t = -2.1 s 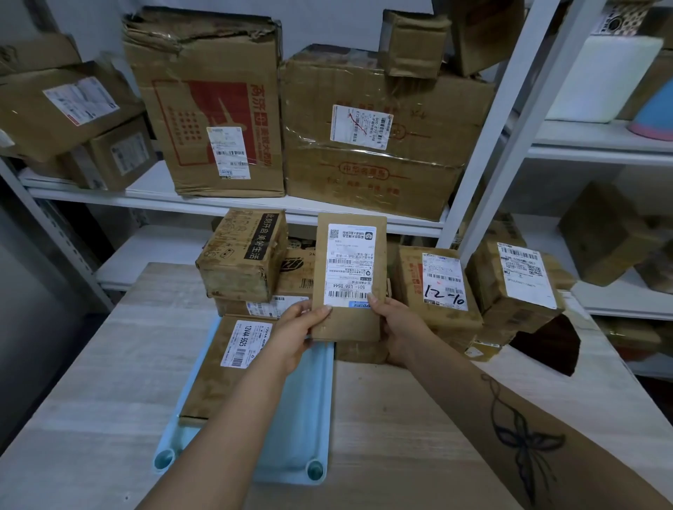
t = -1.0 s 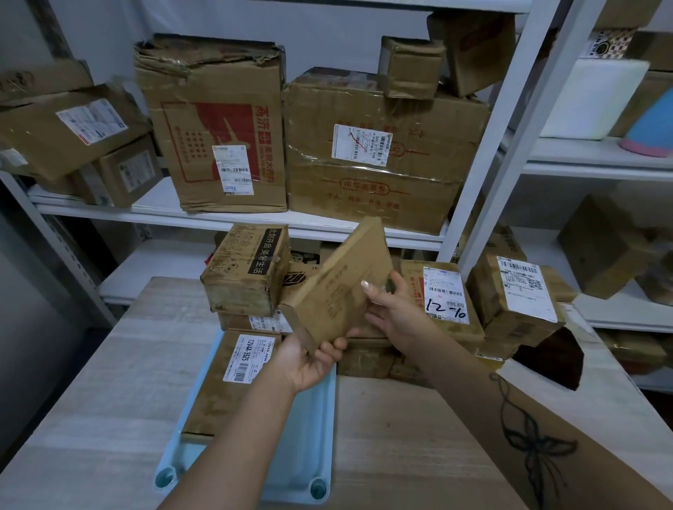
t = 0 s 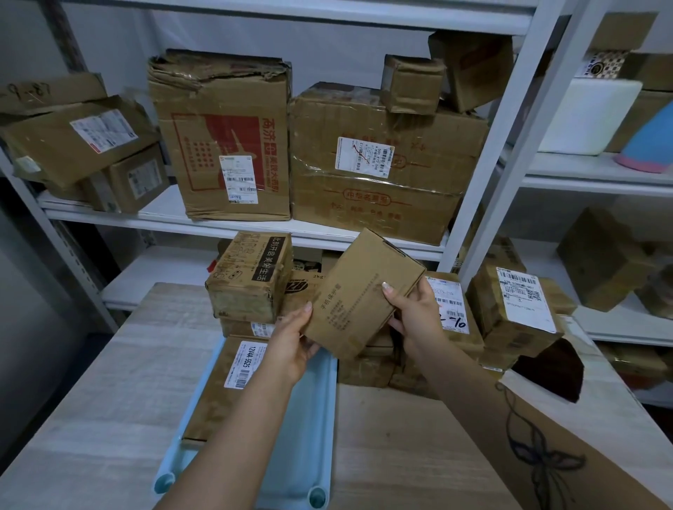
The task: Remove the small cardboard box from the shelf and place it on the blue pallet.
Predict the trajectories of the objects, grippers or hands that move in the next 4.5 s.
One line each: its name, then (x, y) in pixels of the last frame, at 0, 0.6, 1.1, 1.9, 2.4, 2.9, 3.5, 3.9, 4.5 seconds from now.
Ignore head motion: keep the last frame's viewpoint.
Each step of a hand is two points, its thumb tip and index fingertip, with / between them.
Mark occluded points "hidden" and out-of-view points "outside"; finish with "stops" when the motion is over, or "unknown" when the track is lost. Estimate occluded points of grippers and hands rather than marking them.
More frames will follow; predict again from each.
flat cardboard box with large shipping label: (364, 294) (351, 287) (346, 274) (345, 301) (325, 328) (290, 366) (245, 388) (240, 387) (234, 388)
left hand: (312, 305)/(317, 305) (317, 303)/(322, 303) (296, 278)/(323, 285) (331, 308)/(323, 280) (310, 326)/(310, 320) (261, 373)/(271, 371) (215, 387)/(211, 392) (200, 390)/(198, 377) (308, 339)/(315, 337)
right hand: (383, 285)/(397, 267) (364, 299)/(371, 277) (368, 305)/(364, 272) (371, 301)/(374, 280) (353, 314)/(352, 311) (337, 325)/(338, 329) (309, 333)/(309, 337) (306, 333)/(302, 337) (350, 332)/(344, 333)

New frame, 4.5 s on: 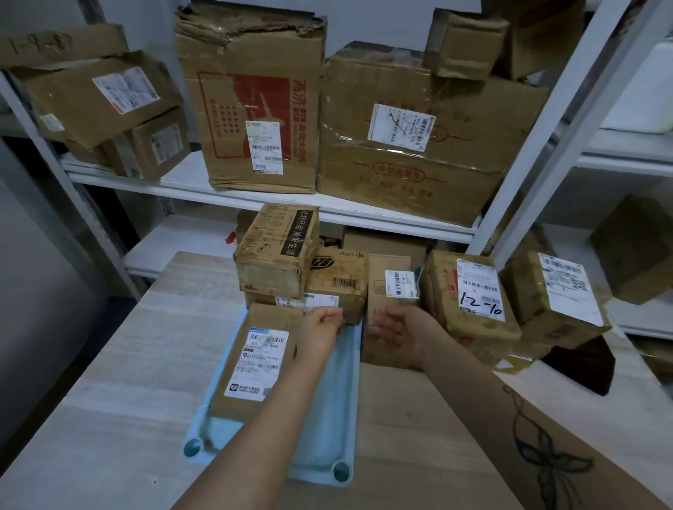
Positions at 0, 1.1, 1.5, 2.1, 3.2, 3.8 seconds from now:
cardboard box with red print and handwritten number: (471, 302) (455, 296) (455, 292) (422, 245) (382, 252) (409, 258)
left hand: (336, 317)/(343, 316) (467, 311)/(450, 317) (459, 309)/(454, 310) (413, 280)/(398, 261) (389, 274)/(379, 274) (383, 274)/(372, 267)
right hand: (381, 312)/(374, 314) (460, 292)/(482, 274) (461, 282)/(481, 264) (449, 255)/(451, 245) (438, 242)/(436, 253) (450, 252)/(436, 244)

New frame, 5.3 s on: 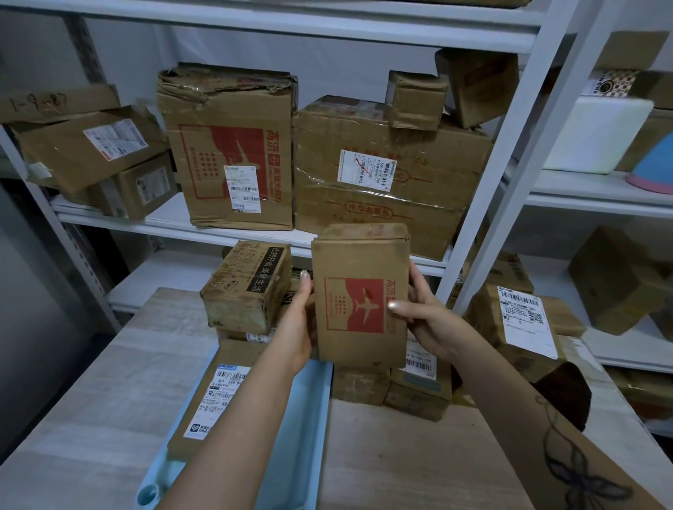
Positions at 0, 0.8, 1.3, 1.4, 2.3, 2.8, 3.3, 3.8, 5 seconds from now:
cardboard box with red print and handwritten number: (362, 297) (354, 315) (350, 294) (346, 292) (339, 286) (310, 294) (309, 286) stops
left hand: (306, 274)/(343, 290) (284, 269)/(351, 293) (324, 295)/(311, 282) (318, 294)/(314, 286) (313, 297)/(310, 298) (288, 304)/(288, 311) (295, 309)/(297, 305) (301, 309)/(302, 311) (307, 325)/(308, 325)
right hand: (382, 301)/(396, 261) (409, 256)/(381, 271) (366, 300)/(359, 293) (361, 309)/(358, 287) (359, 289)/(357, 287) (335, 296)/(330, 291) (334, 295)/(330, 285) (336, 300)/(329, 291) (341, 291)/(342, 284)

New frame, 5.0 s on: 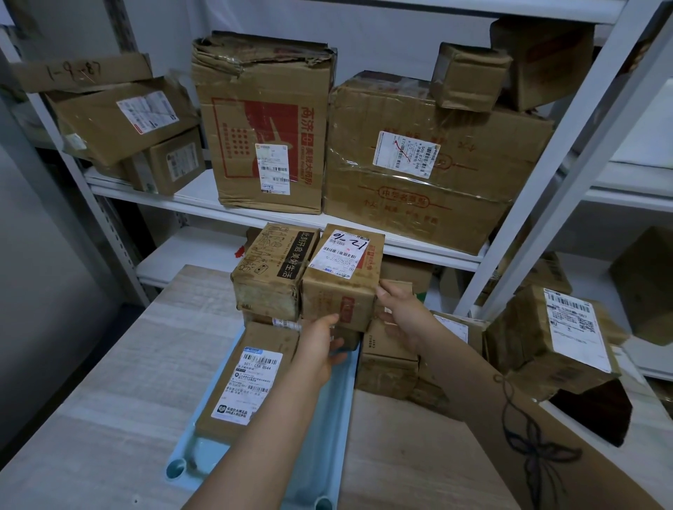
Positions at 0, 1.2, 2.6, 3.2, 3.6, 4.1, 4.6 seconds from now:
flat cardboard box with small wraparound label: (387, 336) (407, 325) (448, 316) (423, 286) (413, 265) (393, 307) (403, 308)
left hand: (338, 315)/(338, 316) (376, 347)/(377, 346) (428, 330)/(411, 323) (391, 294)/(388, 282) (460, 323)/(381, 263) (343, 292)/(403, 313) (382, 343)/(385, 321)
right hand: (376, 283)/(376, 276) (419, 349)/(427, 352) (468, 315)/(452, 311) (437, 330)/(427, 283) (435, 283)/(416, 274) (446, 284)/(442, 277) (455, 270)/(454, 260)

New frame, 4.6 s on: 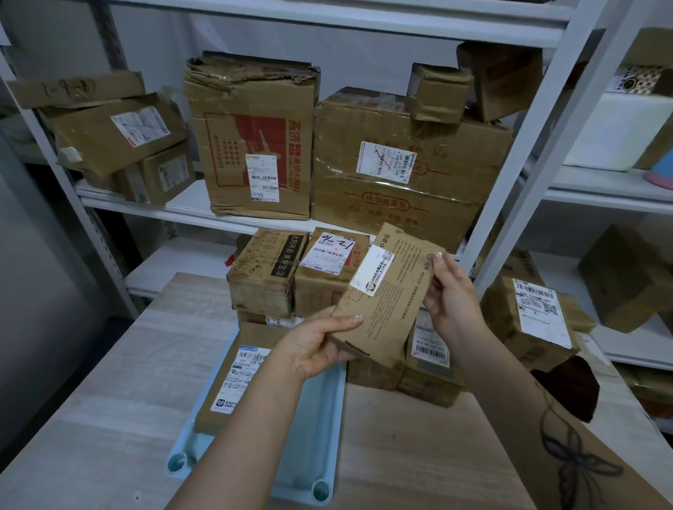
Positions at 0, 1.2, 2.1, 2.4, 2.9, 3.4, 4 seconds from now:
flat cardboard box with small wraparound label: (387, 294) (296, 279) (233, 354) (234, 374) (245, 367) stops
left hand: (370, 326)/(372, 308) (320, 315)/(268, 272) (212, 348)/(216, 350) (215, 363)/(215, 372) (223, 365)/(223, 350) (231, 365)/(224, 357) (331, 339)/(334, 342)
right hand: (433, 261)/(432, 254) (312, 258)/(303, 248) (266, 343)/(261, 335) (272, 349)/(266, 357) (270, 356)/(267, 360) (285, 355)/(281, 352) (365, 349)/(359, 348)

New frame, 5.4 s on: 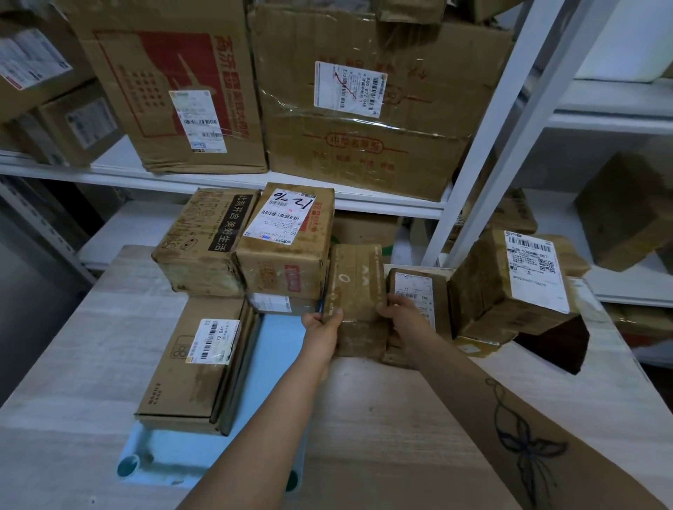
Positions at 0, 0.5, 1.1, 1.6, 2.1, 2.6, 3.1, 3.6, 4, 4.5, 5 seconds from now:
taped cardboard box with white logo: (355, 298) (382, 275) (388, 251) (381, 253) (386, 267) (394, 276) (392, 286) (379, 287) (393, 288) (400, 311) (412, 307)
left hand: (339, 307)/(328, 315) (362, 305)/(351, 290) (338, 296)/(338, 272) (374, 295)/(347, 256) (363, 310)/(368, 290) (351, 291)/(354, 273) (363, 307)/(370, 299) (336, 297)/(355, 300) (340, 296)/(359, 292) (390, 333)/(375, 298) (393, 336)/(373, 274)
right hand: (376, 307)/(382, 298) (398, 280)/(389, 288) (399, 269)/(417, 265) (427, 259)/(416, 262) (427, 265)/(411, 272) (425, 281)/(423, 274) (432, 277)/(424, 269) (418, 282)/(407, 287) (420, 280)/(422, 267) (451, 261)/(430, 270) (485, 230)/(447, 239)

